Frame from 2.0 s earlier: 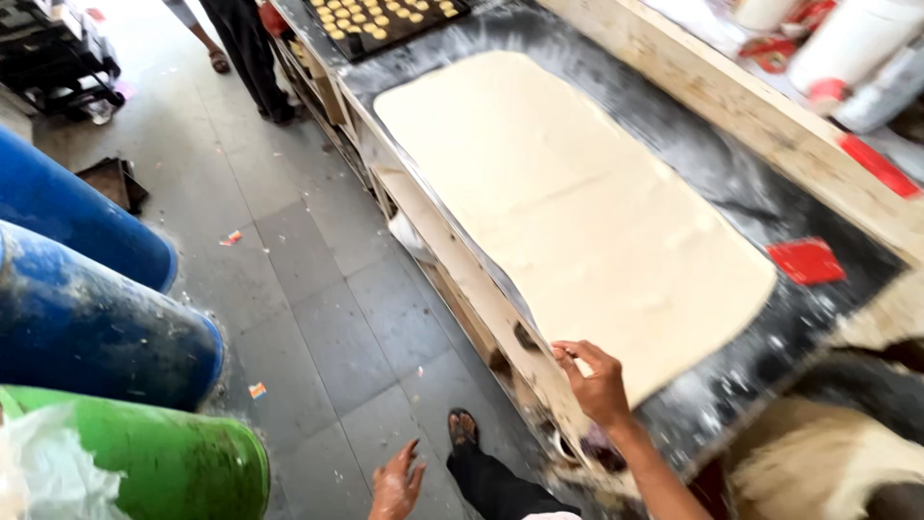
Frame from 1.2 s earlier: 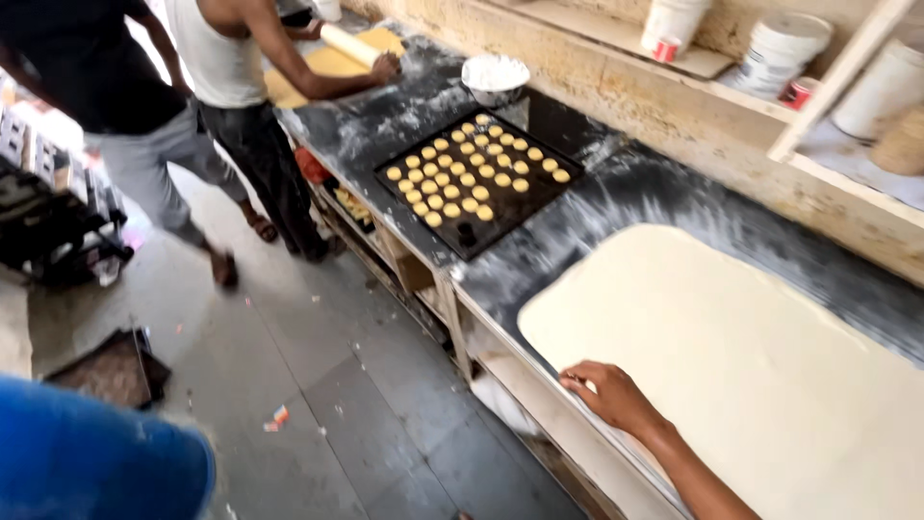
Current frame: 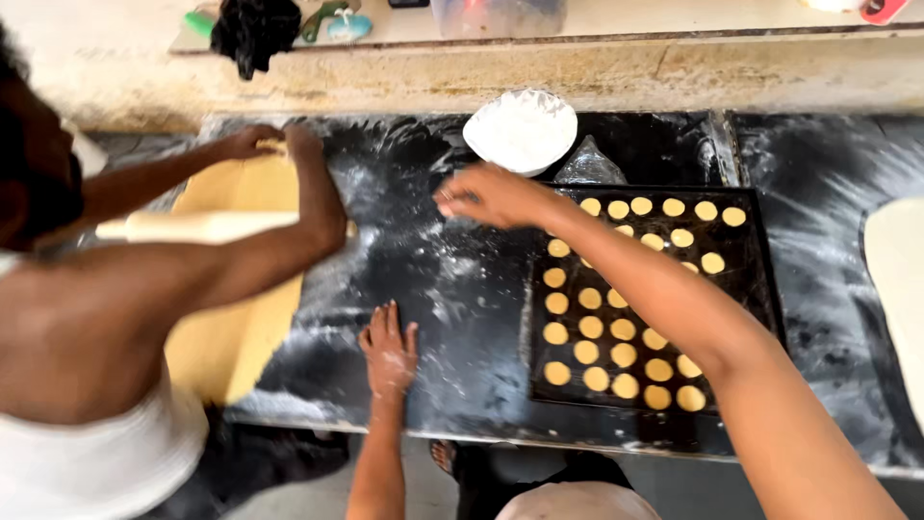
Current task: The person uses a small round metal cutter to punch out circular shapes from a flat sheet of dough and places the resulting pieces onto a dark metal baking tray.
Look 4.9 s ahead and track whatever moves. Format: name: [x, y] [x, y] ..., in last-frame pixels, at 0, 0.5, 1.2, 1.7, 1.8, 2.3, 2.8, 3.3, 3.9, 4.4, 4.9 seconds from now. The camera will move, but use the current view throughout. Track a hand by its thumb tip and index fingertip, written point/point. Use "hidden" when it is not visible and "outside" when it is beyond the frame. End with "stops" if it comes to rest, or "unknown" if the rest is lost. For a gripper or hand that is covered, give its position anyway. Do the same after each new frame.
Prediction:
small blue plastic brush: [348, 27] [356, 19] [430, 273] [598, 366] [610, 371] [580, 366] [601, 400] [666, 409] [740, 442] [773, 440] [767, 420]
round yellow dough piece: [741, 326] [741, 326] [741, 326] [741, 326] [741, 326] [741, 326] [741, 326] [741, 326] [721, 321] [727, 237] [732, 229]
left hand: [412, 321]/[389, 300] [423, 318]/[402, 296] [430, 310]/[408, 289] [337, 323]/[303, 306] [327, 318]/[296, 302] [388, 309]/[376, 283] [587, 280]/[607, 252] [570, 285]/[604, 246] [711, 339]/[728, 304] [716, 242]/[723, 217] [678, 259]/[706, 227]
right hand: [446, 213]/[443, 202] [372, 21]/[364, 1] [457, 280]/[450, 266] [590, 375]/[587, 361] [605, 381]/[604, 366] [595, 391]/[600, 383] [620, 438]/[628, 433] [664, 448]/[672, 442] [712, 487]/[721, 480] [742, 499]/[750, 490] [739, 480]/[744, 471]

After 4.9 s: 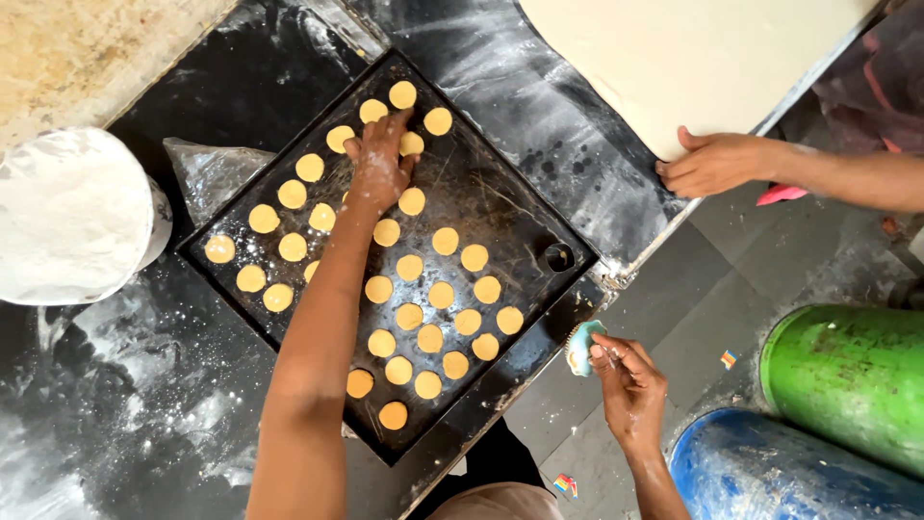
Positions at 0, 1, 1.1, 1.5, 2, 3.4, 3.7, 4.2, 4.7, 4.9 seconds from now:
small blue plastic brush: [585, 347] [300, 445] [280, 451] [286, 419] [290, 406] [494, 436] [473, 429] [493, 416] [470, 432] [456, 456]
dark metal baking tray: [390, 256] [390, 256] [390, 256] [390, 256] [390, 256] [390, 256] [325, 314] [256, 370] [257, 387] [257, 387]
left hand: [416, 162]/[411, 110] [207, 438]/[152, 436] [219, 430]/[168, 427] [200, 454]/[166, 446] [175, 447]/[132, 443] [325, 339]/[324, 343] [254, 410]/[252, 416] [172, 483]/[158, 507] [181, 494]/[142, 489] [204, 430]/[158, 422]
right hand: [595, 352]/[594, 336] [306, 452]/[294, 434] [289, 450]/[274, 436] [297, 427]/[282, 409] [301, 415]/[288, 395] [503, 448]/[505, 427] [485, 439]/[484, 419] [503, 427]/[500, 406] [481, 445]/[479, 418] [466, 472]/[465, 445]

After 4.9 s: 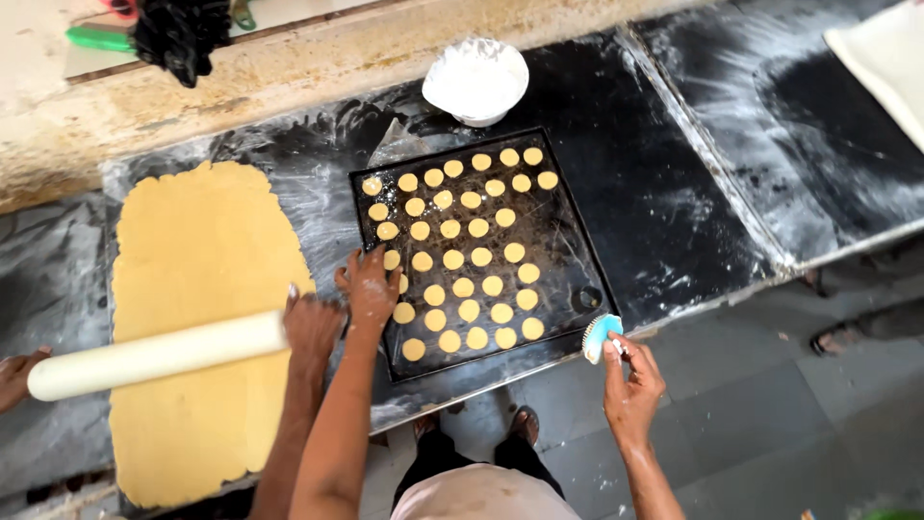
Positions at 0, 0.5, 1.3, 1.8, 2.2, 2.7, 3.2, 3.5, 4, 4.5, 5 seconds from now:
small blue plastic brush: [602, 337] [582, 347] [587, 334] [542, 334] [486, 365] [171, 480] [85, 488] [72, 460] [72, 394] [90, 323] [103, 275]
left hand: [400, 269]/[381, 246] [409, 260]/[382, 230] [404, 239]/[357, 207] [358, 280]/[312, 252] [125, 416]/[74, 400] [61, 434]/[26, 428] [67, 410]/[26, 399] [69, 406]/[37, 394] [63, 400]/[35, 386] [70, 395]/[45, 380] [80, 391]/[58, 376]
right hand: [608, 347]/[610, 334] [586, 355]/[590, 345] [593, 341]/[598, 329] [548, 342]/[554, 330] [496, 373]/[497, 357] [187, 488]/[181, 475] [92, 500]/[82, 490] [79, 469]/[70, 454] [76, 396]/[69, 384] [92, 322]/[88, 312] [105, 268]/[102, 261]

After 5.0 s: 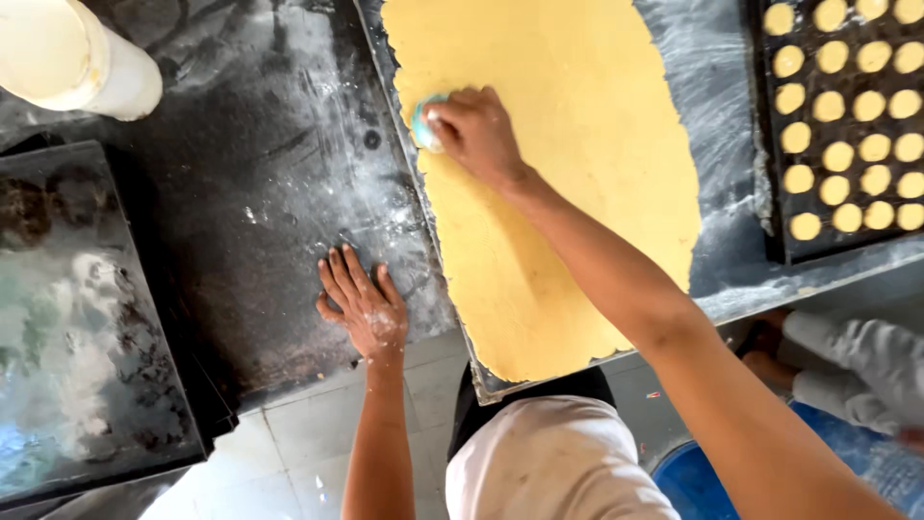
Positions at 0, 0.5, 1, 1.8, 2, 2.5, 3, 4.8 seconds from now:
small blue plastic brush: [429, 123] outside outside [514, 281] [543, 329] [561, 372] [579, 303] hidden
left hand: [380, 266]/[343, 247] [380, 263]/[346, 243] [379, 264]/[344, 243] [375, 269]/[334, 250] [376, 269]/[335, 253] [378, 270]/[335, 253] [400, 256]/[367, 236] [397, 248]/[360, 233]
right hand: [432, 112]/[426, 101] outside outside/[488, 1] [525, 281]/[518, 272] [552, 335]/[543, 325] [569, 384]/[560, 371] [579, 306]/[574, 290] unknown

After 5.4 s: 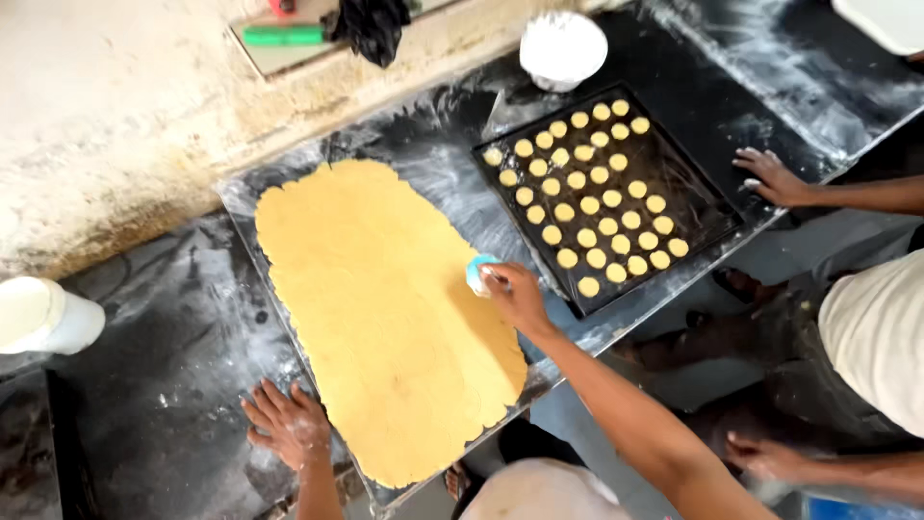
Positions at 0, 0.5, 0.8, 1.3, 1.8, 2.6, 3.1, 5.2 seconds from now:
small blue plastic brush: [482, 274] [473, 350] [460, 359] [417, 308] [356, 264] [404, 239] [446, 283] [357, 198]
left hand: [292, 378]/[262, 378] [295, 388]/[267, 381] [292, 391]/[267, 385] [287, 394]/[264, 388] [286, 385]/[265, 376] [290, 393]/[268, 381] [293, 397]/[269, 386] [295, 402]/[274, 390]
right hand: [483, 286]/[479, 279] [474, 361]/[468, 352] [460, 367]/[457, 359] [419, 306]/[414, 297] [359, 262]/[353, 255] [404, 240]/[399, 235] [450, 279]/[448, 274] [364, 194]/[377, 200]

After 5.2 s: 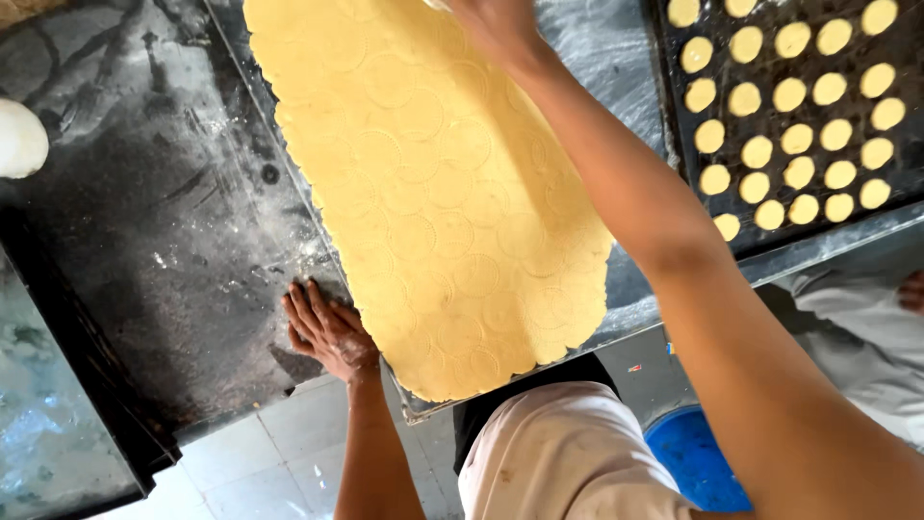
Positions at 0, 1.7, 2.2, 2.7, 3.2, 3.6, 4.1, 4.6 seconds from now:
small blue plastic brush: [436, 3] outside [334, 247] [505, 325] outside outside outside outside
dark metal baking tray: [801, 108] [801, 108] [801, 108] [801, 108] [801, 108] [871, 35] [819, 43] outside
small round metal cutter: outside outside outside outside outside outside outside [738, 272]
left hand: [334, 301]/[309, 281] [339, 294]/[311, 269] [336, 295]/[311, 272] [352, 288]/[311, 264] [632, 234]/[634, 190] [699, 142]/[674, 113] [652, 149]/[623, 126] [753, 302]/[766, 250]
right hand: outside/[469, 15] outside [354, 265]/[349, 247] [508, 332]/[502, 323] outside outside outside [745, 286]/[755, 270]

